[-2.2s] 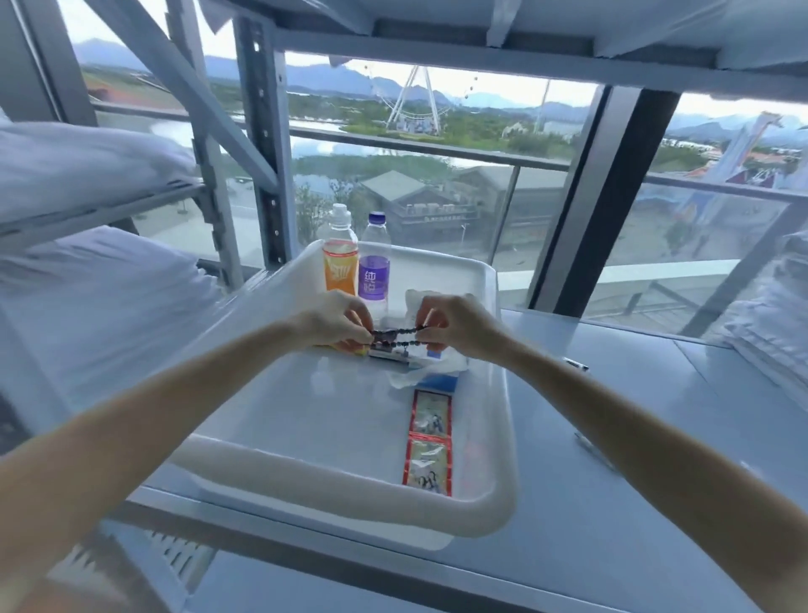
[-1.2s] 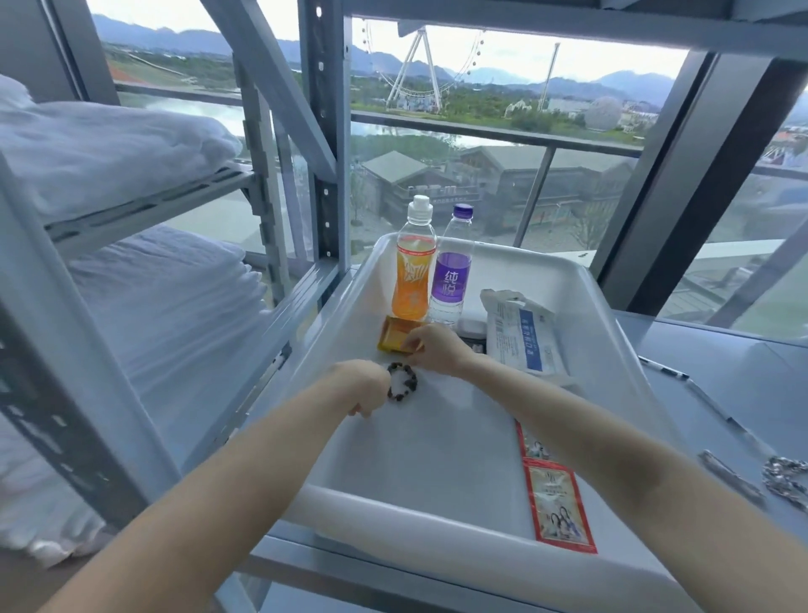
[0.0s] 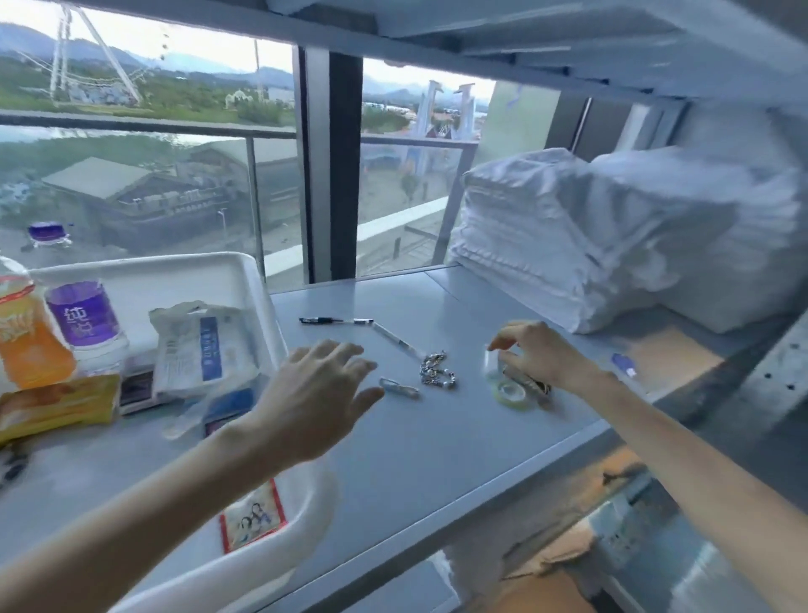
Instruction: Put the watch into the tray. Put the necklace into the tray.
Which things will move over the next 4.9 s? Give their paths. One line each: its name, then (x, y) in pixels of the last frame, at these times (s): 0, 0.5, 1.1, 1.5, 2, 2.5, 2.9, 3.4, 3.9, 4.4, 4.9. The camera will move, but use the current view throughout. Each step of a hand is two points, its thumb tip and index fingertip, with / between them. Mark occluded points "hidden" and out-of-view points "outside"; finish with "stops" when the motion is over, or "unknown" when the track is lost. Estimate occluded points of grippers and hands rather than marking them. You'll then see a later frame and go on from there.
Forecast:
silver metal wristwatch: (528, 377) (528, 375) (525, 376) (457, 320) (155, 400) (21, 442) (36, 446) stops
left hand: (388, 381)/(382, 350) (494, 432)/(472, 398) (481, 489)/(471, 448) (417, 411)/(412, 371) (38, 547)/(49, 525) outside outside (198, 479)/(196, 426) (467, 424)/(432, 384) (467, 449)/(437, 416) (445, 432)/(435, 402)
right hand: (504, 356)/(491, 353) (549, 378)/(546, 367) (549, 379)/(539, 368) (482, 311)/(476, 296) (184, 378)/(156, 364) (44, 433)/(34, 409) (68, 435)/(57, 429) (216, 355)/(199, 351) (491, 369)/(484, 367) (449, 381)/(437, 366) (457, 353)/(451, 349)

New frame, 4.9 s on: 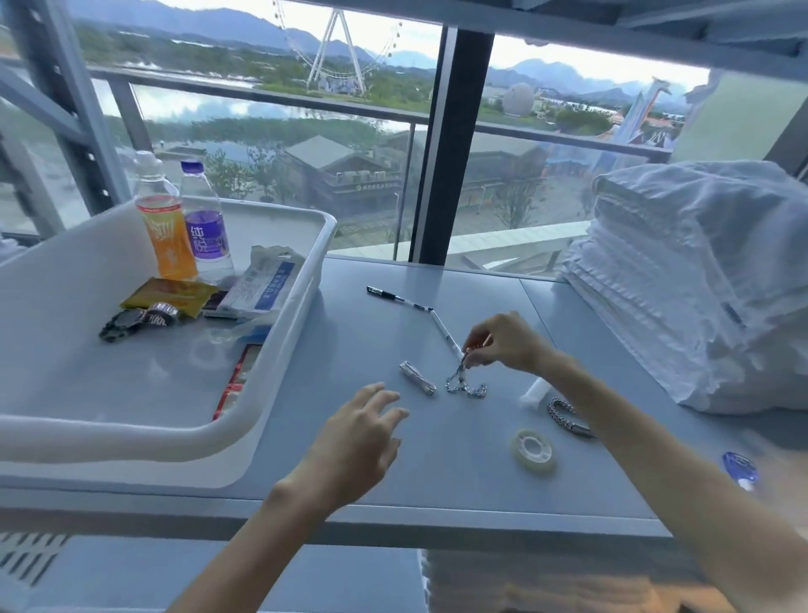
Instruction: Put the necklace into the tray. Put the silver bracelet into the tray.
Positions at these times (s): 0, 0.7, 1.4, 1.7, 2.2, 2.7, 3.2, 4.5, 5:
silver chain necklace: (463, 378) (281, 252) (149, 270) (133, 315) (136, 337) (121, 345) stops
silver link bracelet: (572, 418) (572, 418) (572, 418) (572, 418) (572, 418) (572, 418) hidden (443, 330) (169, 304)
left hand: (402, 428)/(411, 396) (178, 351)/(188, 320) outside/(20, 404) outside/(4, 414) outside outside/(60, 387) (305, 439)/(310, 406) (392, 413)/(394, 377) (29, 367)/(47, 361)
right hand: (471, 361)/(467, 354) (260, 195)/(260, 180) (119, 234)/(117, 229) (76, 251)/(87, 246) (143, 331)/(150, 331) (154, 310)/(147, 311) (430, 362)/(423, 358) (450, 348)/(444, 337) (149, 308)/(147, 304)

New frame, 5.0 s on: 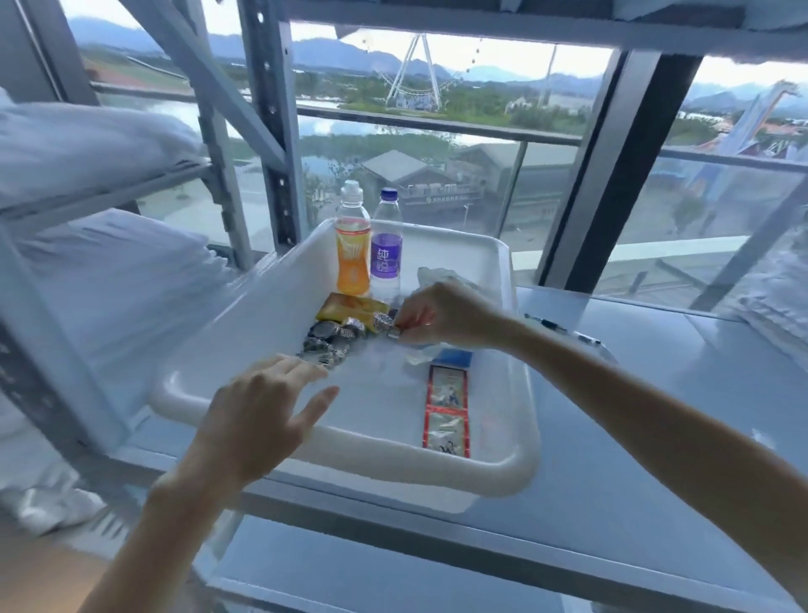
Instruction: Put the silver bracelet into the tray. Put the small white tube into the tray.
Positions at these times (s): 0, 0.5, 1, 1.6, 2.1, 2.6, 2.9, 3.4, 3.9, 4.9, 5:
silver link bracelet: (386, 326) (316, 351) (300, 356) (311, 358) stops
white charger plug: outside outside outside outside outside outside (745, 383) (418, 322) (364, 342) (374, 335) (374, 335)
left hand: (338, 384)/(330, 377) (310, 404)/(317, 401) (317, 395)/(322, 391) (623, 493)/(610, 446) (750, 570)/(732, 517) (728, 524)/(719, 482) (659, 445)/(653, 404) (346, 372)/(339, 348) (307, 392)/(325, 367) (339, 391)/(362, 367) (392, 400)/(408, 371)
right hand: (401, 334)/(395, 329) (321, 352)/(319, 351) (320, 349)/(316, 345) (651, 394)/(648, 384) outside outside (706, 395)/(710, 354) (419, 338)/(403, 306) (363, 355)/(365, 333) (390, 320)/(383, 310) (425, 323)/(417, 313)

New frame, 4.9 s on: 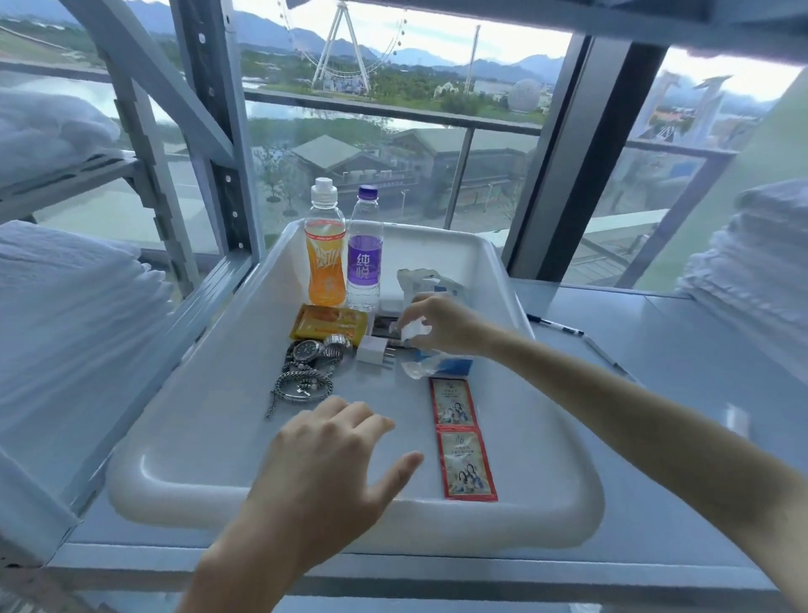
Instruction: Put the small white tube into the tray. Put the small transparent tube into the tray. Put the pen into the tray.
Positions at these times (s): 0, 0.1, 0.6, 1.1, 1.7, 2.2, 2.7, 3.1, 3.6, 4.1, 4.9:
small bundled white cable: (615, 416) (615, 416) (615, 416) (610, 392) (407, 344) (383, 366) stops
white pen: (609, 358) (609, 358) (609, 358) (609, 358) (609, 358) (609, 358) (609, 358) (609, 358) (621, 364) (618, 380) (424, 358)
left hand: (420, 459)/(410, 408) (488, 464)/(466, 407) (664, 469)/(626, 408) (653, 463)/(628, 418) (427, 442)/(407, 410) (410, 445)/(401, 409) (421, 445)/(408, 407) (623, 472)/(594, 391) (664, 457)/(615, 393) (658, 451)/(614, 397) (432, 388)/(412, 331)
right hand: (410, 338)/(399, 326) (454, 341)/(444, 329) (675, 418)/(664, 409) (628, 400)/(624, 401) (418, 333)/(413, 339) (387, 369)/(390, 367) (408, 333)/(404, 335) (611, 342)/(611, 341) (651, 382)/(646, 378) (650, 399)/(655, 398) (494, 360)/(483, 352)

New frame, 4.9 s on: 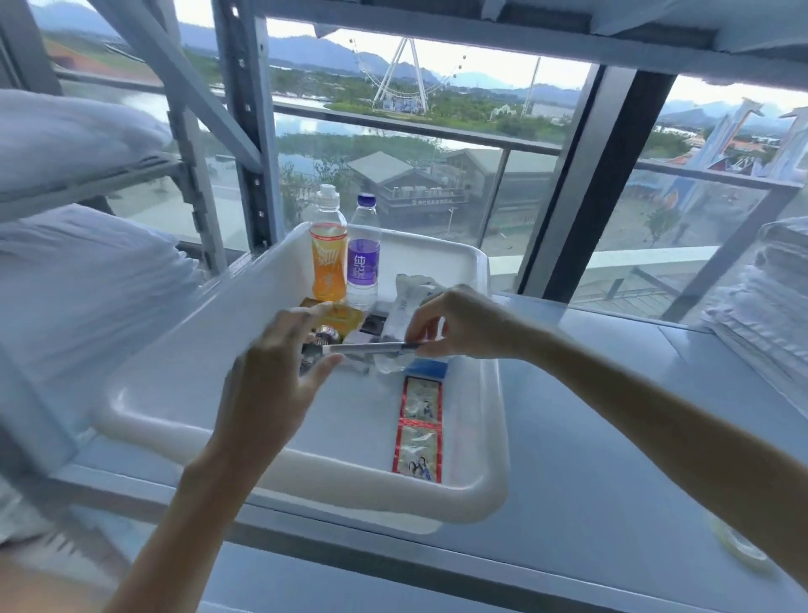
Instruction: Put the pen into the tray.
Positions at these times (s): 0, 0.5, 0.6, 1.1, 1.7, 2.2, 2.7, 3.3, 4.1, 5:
white pen: (366, 348) (279, 355) (275, 336) (260, 330) (233, 411) stops
black capped pen: (532, 338) (532, 338) (532, 338) (532, 338) (532, 338) (532, 338) (525, 333) (528, 336) (483, 271) (246, 391)
left hand: (342, 365)/(330, 314) (230, 374)/(228, 364) (216, 361)/(212, 354) (241, 360)/(229, 355) (175, 361)/(195, 352) (311, 359)/(314, 357) (519, 425)/(498, 359) (513, 423)/(511, 369) (404, 391)/(395, 341) (207, 355)/(217, 339)
right hand: (414, 350)/(407, 343) (301, 350)/(294, 342) (292, 323)/(293, 312) (251, 322)/(256, 322) (216, 411)/(220, 409) (354, 349)/(351, 349) (537, 339)/(535, 341) (534, 346)/(535, 340) (471, 293)/(462, 227) (242, 420)/(260, 388)

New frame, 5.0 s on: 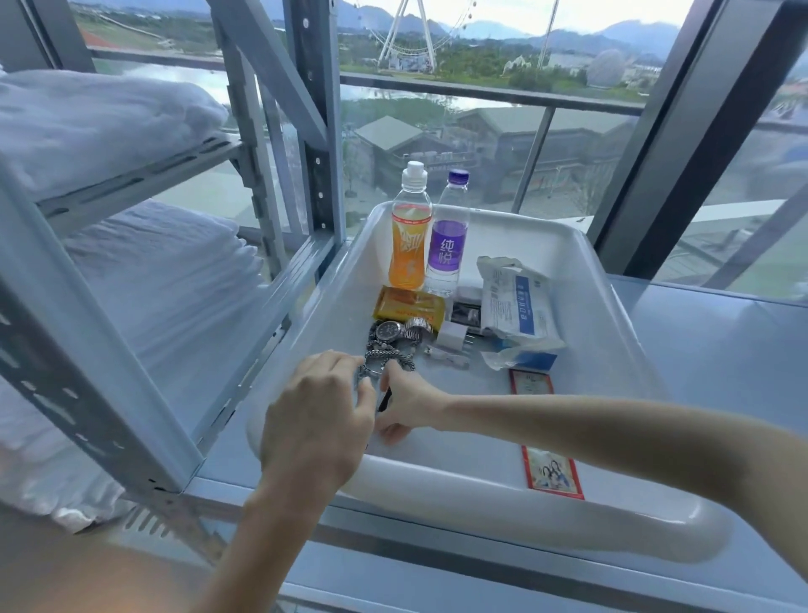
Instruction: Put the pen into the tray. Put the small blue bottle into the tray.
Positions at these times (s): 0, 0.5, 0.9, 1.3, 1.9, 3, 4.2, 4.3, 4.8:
black capped pen: (385, 399) (365, 399) (350, 398) (350, 398) (350, 398) (350, 398) (350, 398) (350, 398) hidden
small translucent tube: hidden hidden hidden hidden hidden outside outside (780, 426) (592, 364)
left hand: (362, 368)/(362, 347) (370, 378)/(372, 355) (662, 458)/(630, 398) outside/(748, 470) outside outside (781, 582)/(789, 525) (759, 570)/(763, 514) (604, 505)/(521, 465)
right hand: (370, 426)/(381, 391) (392, 423)/(380, 392) (713, 385)/(692, 370) outside outside outside outside (788, 441)/(778, 421) (608, 372)/(584, 347)

